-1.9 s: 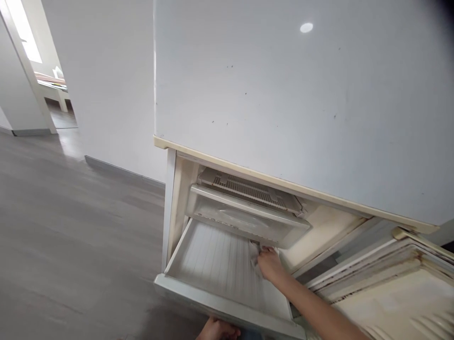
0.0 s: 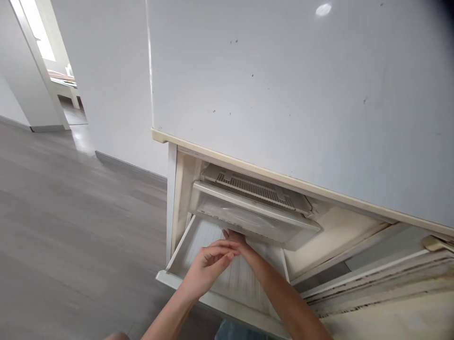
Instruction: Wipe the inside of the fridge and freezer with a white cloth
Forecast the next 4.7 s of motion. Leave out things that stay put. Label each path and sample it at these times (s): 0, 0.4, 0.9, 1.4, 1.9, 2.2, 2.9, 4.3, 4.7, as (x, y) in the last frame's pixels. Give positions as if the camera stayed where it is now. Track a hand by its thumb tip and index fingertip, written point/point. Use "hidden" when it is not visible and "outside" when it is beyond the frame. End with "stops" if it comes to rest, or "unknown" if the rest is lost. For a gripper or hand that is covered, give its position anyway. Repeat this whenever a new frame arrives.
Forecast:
white cloth: hidden hidden (205, 227) (206, 230) (207, 233) (230, 237) (232, 246) hidden hidden
right hand: (223, 230)/(225, 229) (221, 232)/(225, 227) (204, 231)/(205, 222) (242, 230)/(241, 227) (197, 252)/(193, 238) (228, 254)/(226, 238) (238, 279)/(231, 263) unknown

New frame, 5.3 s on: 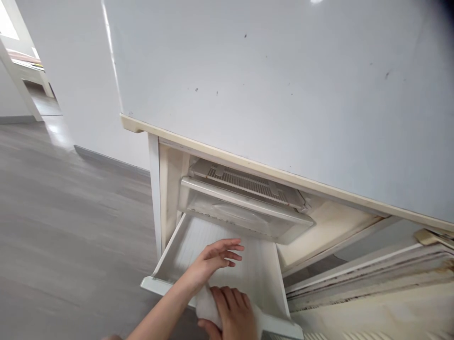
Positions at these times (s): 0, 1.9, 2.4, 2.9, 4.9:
white cloth: (211, 305) (211, 271) (232, 252) (225, 242) (181, 222)
translucent plastic freezer drawer: (223, 272) (227, 255) (231, 246) (231, 236) (229, 237)
right hand: (198, 319)/(210, 291) (217, 288)/(208, 281) (236, 262)/(230, 257) (216, 246)/(216, 240) (187, 237)/(178, 226)

